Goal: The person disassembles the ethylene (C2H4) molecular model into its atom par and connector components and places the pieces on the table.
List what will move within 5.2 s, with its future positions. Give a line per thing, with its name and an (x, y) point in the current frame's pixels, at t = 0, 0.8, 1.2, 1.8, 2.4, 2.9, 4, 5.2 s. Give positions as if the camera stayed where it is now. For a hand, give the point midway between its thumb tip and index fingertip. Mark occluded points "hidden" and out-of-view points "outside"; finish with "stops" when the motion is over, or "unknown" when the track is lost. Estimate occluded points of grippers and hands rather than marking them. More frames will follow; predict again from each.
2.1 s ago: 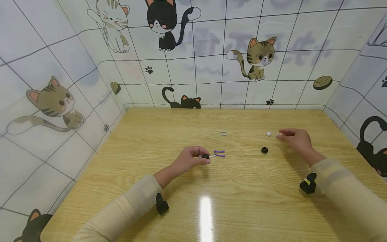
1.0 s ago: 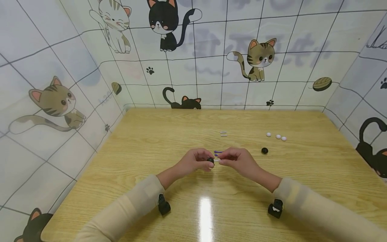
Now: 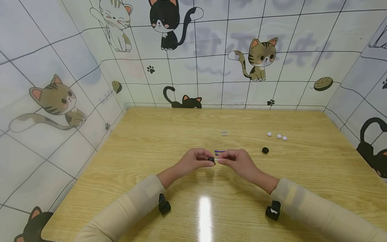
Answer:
short gray connector stick: (216, 159) (218, 159) (218, 158) (231, 154) (224, 140) stops
right hand: (221, 160) (222, 160) (222, 161) (233, 155) (229, 141) (229, 138) (228, 139) (230, 145)

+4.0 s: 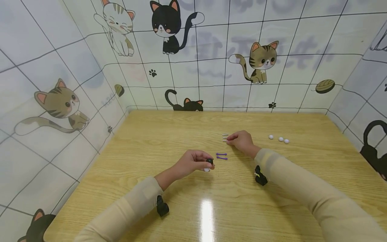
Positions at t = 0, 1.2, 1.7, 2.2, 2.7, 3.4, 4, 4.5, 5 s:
black atom ball: (210, 161) (213, 161) (216, 162) (217, 161) (218, 161) (220, 160) (219, 160) (221, 159) (243, 154)
white atom ball: (207, 169) (207, 170) hidden hidden hidden (208, 160) (208, 160) (209, 159) (203, 157)
right hand: (230, 141) (231, 147) (226, 158) (223, 161) (220, 162) (220, 162) (221, 160) (225, 159) (246, 155)

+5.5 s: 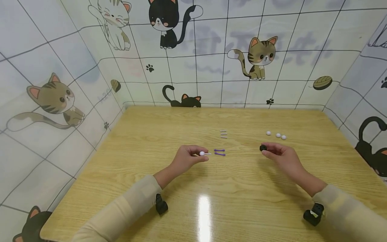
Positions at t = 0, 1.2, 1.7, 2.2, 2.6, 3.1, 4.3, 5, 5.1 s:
black atom ball: (263, 148) (273, 153) stops
white atom ball: (202, 154) (204, 155) (204, 156) (204, 155) (204, 155) (205, 155) (213, 159) (217, 161) (218, 161)
short gray connector stick: (207, 154) (210, 156) (209, 156) (209, 156) (210, 156) (211, 155) hidden (218, 168) (217, 168)
left hand: (210, 156) (212, 157) (212, 157) (212, 157) (212, 157) (212, 157) (217, 160) (220, 162) (220, 162)
right hand: (265, 148) (275, 152) (274, 152) (275, 152) (276, 151) (275, 145) (225, 158) (222, 159) (221, 160)

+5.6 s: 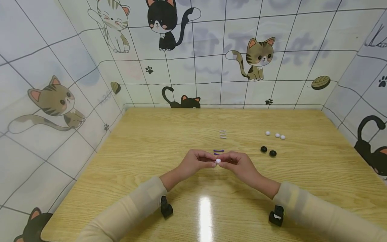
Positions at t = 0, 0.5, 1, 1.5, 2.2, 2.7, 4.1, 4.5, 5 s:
white atom ball: (218, 161) (220, 161) (221, 160) (239, 150) (260, 144) (279, 140) (289, 141) stops
short gray connector stick: (215, 164) (215, 162) (215, 161) (206, 155) (209, 153) (214, 144) (220, 141) stops
left hand: (219, 162) (218, 164) (216, 162) (206, 157) (210, 154) (215, 146) (221, 143) stops
right hand: (220, 161) (221, 161) (222, 162) (242, 151) (262, 144) (281, 140) (290, 140) stops

